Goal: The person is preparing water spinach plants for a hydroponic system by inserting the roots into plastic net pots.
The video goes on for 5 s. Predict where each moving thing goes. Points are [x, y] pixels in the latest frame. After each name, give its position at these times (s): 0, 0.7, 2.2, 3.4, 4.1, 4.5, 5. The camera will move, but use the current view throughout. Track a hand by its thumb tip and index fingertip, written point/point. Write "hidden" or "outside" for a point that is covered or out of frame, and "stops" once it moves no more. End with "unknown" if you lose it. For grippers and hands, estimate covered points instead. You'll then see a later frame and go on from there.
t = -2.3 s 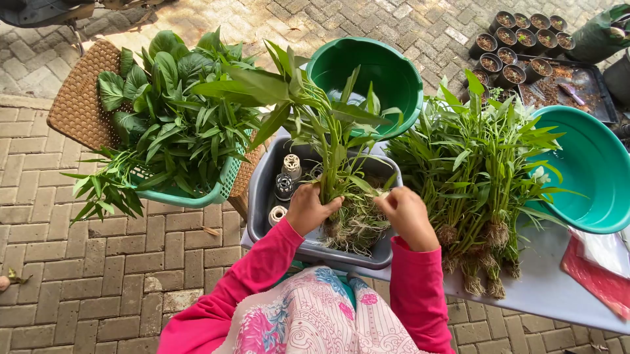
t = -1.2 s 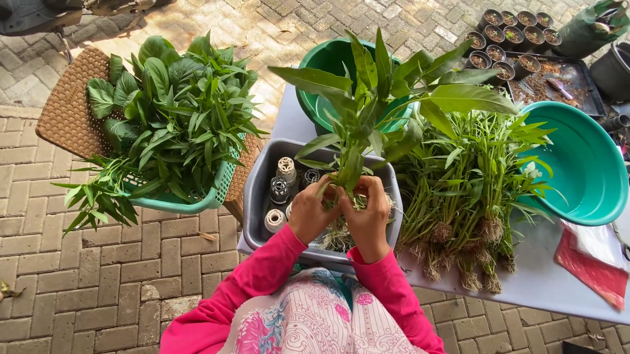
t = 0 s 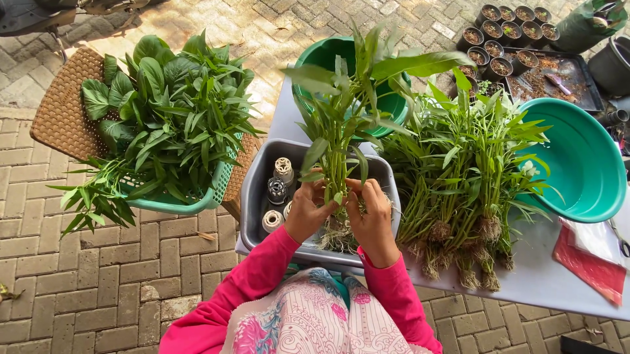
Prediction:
water spinach bunch with roots: [343, 128] [347, 133] [358, 135] [355, 139] [350, 140] [333, 121] [352, 134]
left hand: [341, 200]/[327, 170] [341, 199]/[326, 174] [351, 211]/[335, 177] [344, 209]/[339, 184] [333, 209]/[327, 178] [324, 188]/[325, 170] [337, 194]/[341, 183]
right hand: [353, 193]/[350, 181] [343, 198]/[351, 181] [349, 201]/[354, 200] [353, 184]/[355, 184] [351, 188]/[357, 182] [353, 201]/[361, 197] [350, 188]/[356, 167]

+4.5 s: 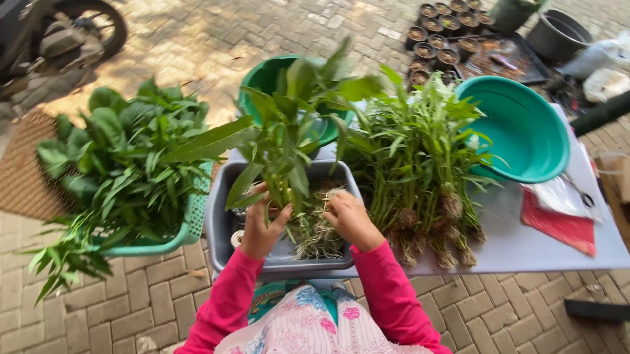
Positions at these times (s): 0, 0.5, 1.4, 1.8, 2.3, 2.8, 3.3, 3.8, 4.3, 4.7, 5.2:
water spinach bunch with roots: [285, 143] [307, 151] [307, 144] [302, 143] [298, 142] [286, 141] [286, 144] [300, 146] [311, 148] [269, 136] [273, 144]
left hand: [289, 207]/[287, 190] [305, 211]/[307, 199] [294, 204]/[305, 184] [301, 194]/[308, 188] [297, 194]/[310, 186] [286, 190]/[307, 187] [285, 189]/[306, 187] [294, 202]/[293, 178] [298, 202]/[304, 190] [265, 182]/[290, 178] [270, 180]/[293, 163]
right hand: [324, 214]/[331, 209] [313, 203]/[315, 182] [344, 180]/[339, 175] [337, 186]/[337, 179] [339, 186]/[336, 179] [335, 187]/[333, 177] [332, 192]/[333, 178] [306, 194]/[309, 186] [307, 194]/[308, 188] [329, 191]/[332, 191] [334, 187]/[332, 178]

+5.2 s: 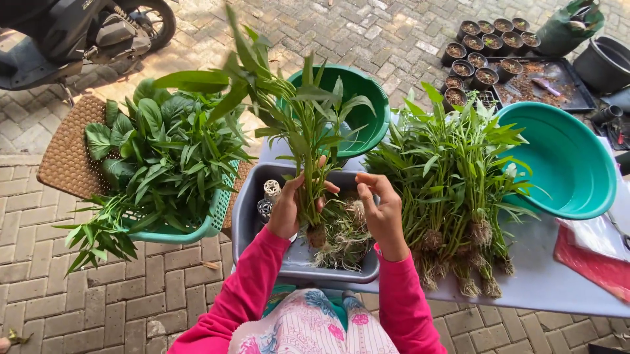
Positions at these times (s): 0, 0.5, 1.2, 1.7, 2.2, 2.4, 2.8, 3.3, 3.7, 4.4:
water spinach bunch with roots: [305, 138] [301, 134] [306, 125] [327, 123] [328, 125] [326, 132] [324, 132] [329, 124] [349, 125] [341, 130]
left hand: [300, 173]/[323, 158] [299, 166]/[320, 148] [312, 170]/[331, 156] [304, 166]/[330, 154] [308, 169]/[327, 152] [305, 174]/[323, 165] [311, 178]/[326, 168] [311, 177]/[316, 146] [332, 180]/[338, 150] [366, 202]/[369, 196]
right hand: [362, 185]/[360, 177] [363, 185]/[357, 179] [323, 190]/[319, 178] [346, 184]/[346, 180] [315, 205]/[318, 202] [345, 197]/[345, 208] [356, 204]/[363, 205] [347, 197]/[342, 180] [369, 199]/[361, 183] [376, 195]/[378, 182]

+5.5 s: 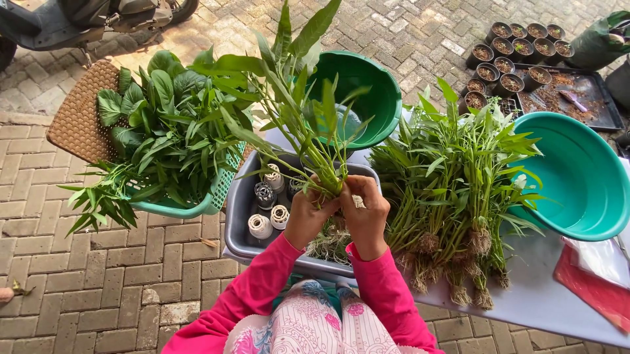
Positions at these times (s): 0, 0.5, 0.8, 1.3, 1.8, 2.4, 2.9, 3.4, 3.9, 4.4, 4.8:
water spinach bunch with roots: [300, 128] [292, 135] [292, 133] [287, 137] [293, 137] [290, 140] [294, 130] [285, 142] [301, 131] [296, 135] [296, 137]
left hand: [341, 199]/[337, 183] [337, 198]/[329, 180] [332, 199]/[324, 185] [328, 198]/[324, 193] [327, 202]/[320, 185] [328, 203]/[321, 177] [329, 204]/[326, 192] [332, 214]/[324, 178] [329, 210]/[319, 178] [320, 209]/[317, 172] [319, 211]/[317, 179]
right hand: [344, 185]/[349, 179] [346, 184]/[344, 180] [343, 183]/[340, 182] [365, 184]/[368, 191] [350, 181]/[351, 162] [332, 191]/[331, 178] [325, 194]/[328, 189] [344, 189]/[347, 187] [333, 206]/[331, 197] [326, 203]/[331, 199] [344, 187]/[341, 175]

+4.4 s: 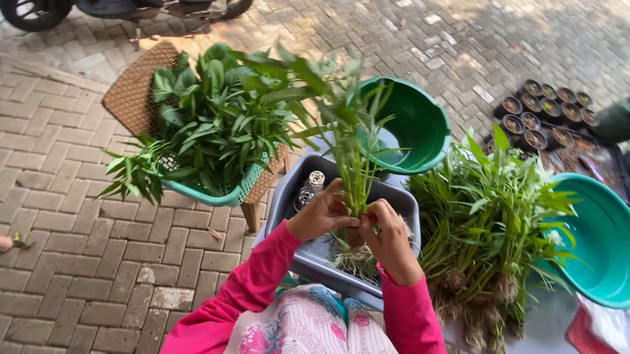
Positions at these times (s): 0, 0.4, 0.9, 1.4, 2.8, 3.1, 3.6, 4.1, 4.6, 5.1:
water spinach bunch with roots: [346, 148] [346, 149] [354, 152] [356, 152] [359, 152] [364, 151] [378, 149] [386, 152] [391, 148] [367, 148]
left hand: [355, 223]/[358, 187] [354, 225]/[358, 193] [360, 226]/[358, 195] [359, 227]/[360, 195] [354, 226]/[360, 206] [354, 217]/[356, 202] [362, 220]/[360, 201] [360, 226]/[359, 203] [360, 230]/[362, 207] [354, 218]/[353, 199]
right hand: [363, 218]/[369, 215] [387, 207]/[386, 194] [365, 205]/[369, 201] [372, 205]/[373, 196] [375, 203]/[374, 196] [368, 199]/[370, 193] [378, 205]/[382, 200] [382, 204]/[386, 198] [390, 206]/[395, 203] [396, 220]/[395, 214]

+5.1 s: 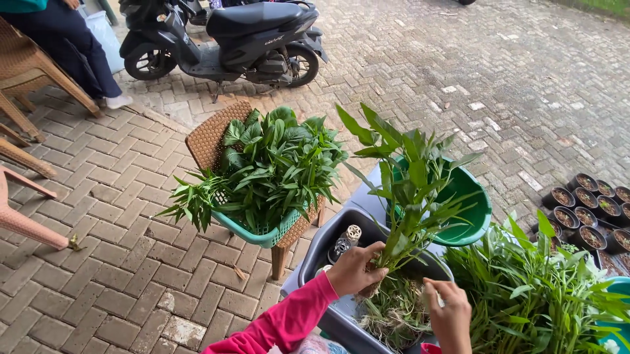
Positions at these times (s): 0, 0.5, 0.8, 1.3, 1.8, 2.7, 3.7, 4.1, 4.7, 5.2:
water spinach bunch with roots: [408, 206] [406, 205] [407, 206] [395, 205] [387, 203] [392, 190] [389, 186] [399, 186] [403, 190] [409, 199]
left hand: [387, 271]/[388, 253] [386, 268]/[385, 253] [386, 269]/[386, 253] [383, 267]/[387, 256] [380, 264]/[388, 250] [377, 260]/[384, 245] [377, 248]/[381, 228] [374, 247]/[378, 232] [375, 254]/[377, 238] [373, 259]/[378, 241]
right hand: [428, 285]/[428, 279] [415, 285]/[420, 271] [415, 282]/[418, 272] [411, 279]/[412, 271] [400, 278]/[400, 269] [398, 203]/[406, 203] [395, 206]/[403, 208] [395, 218]/[404, 212] [402, 221]/[407, 213] [401, 235]/[412, 226]

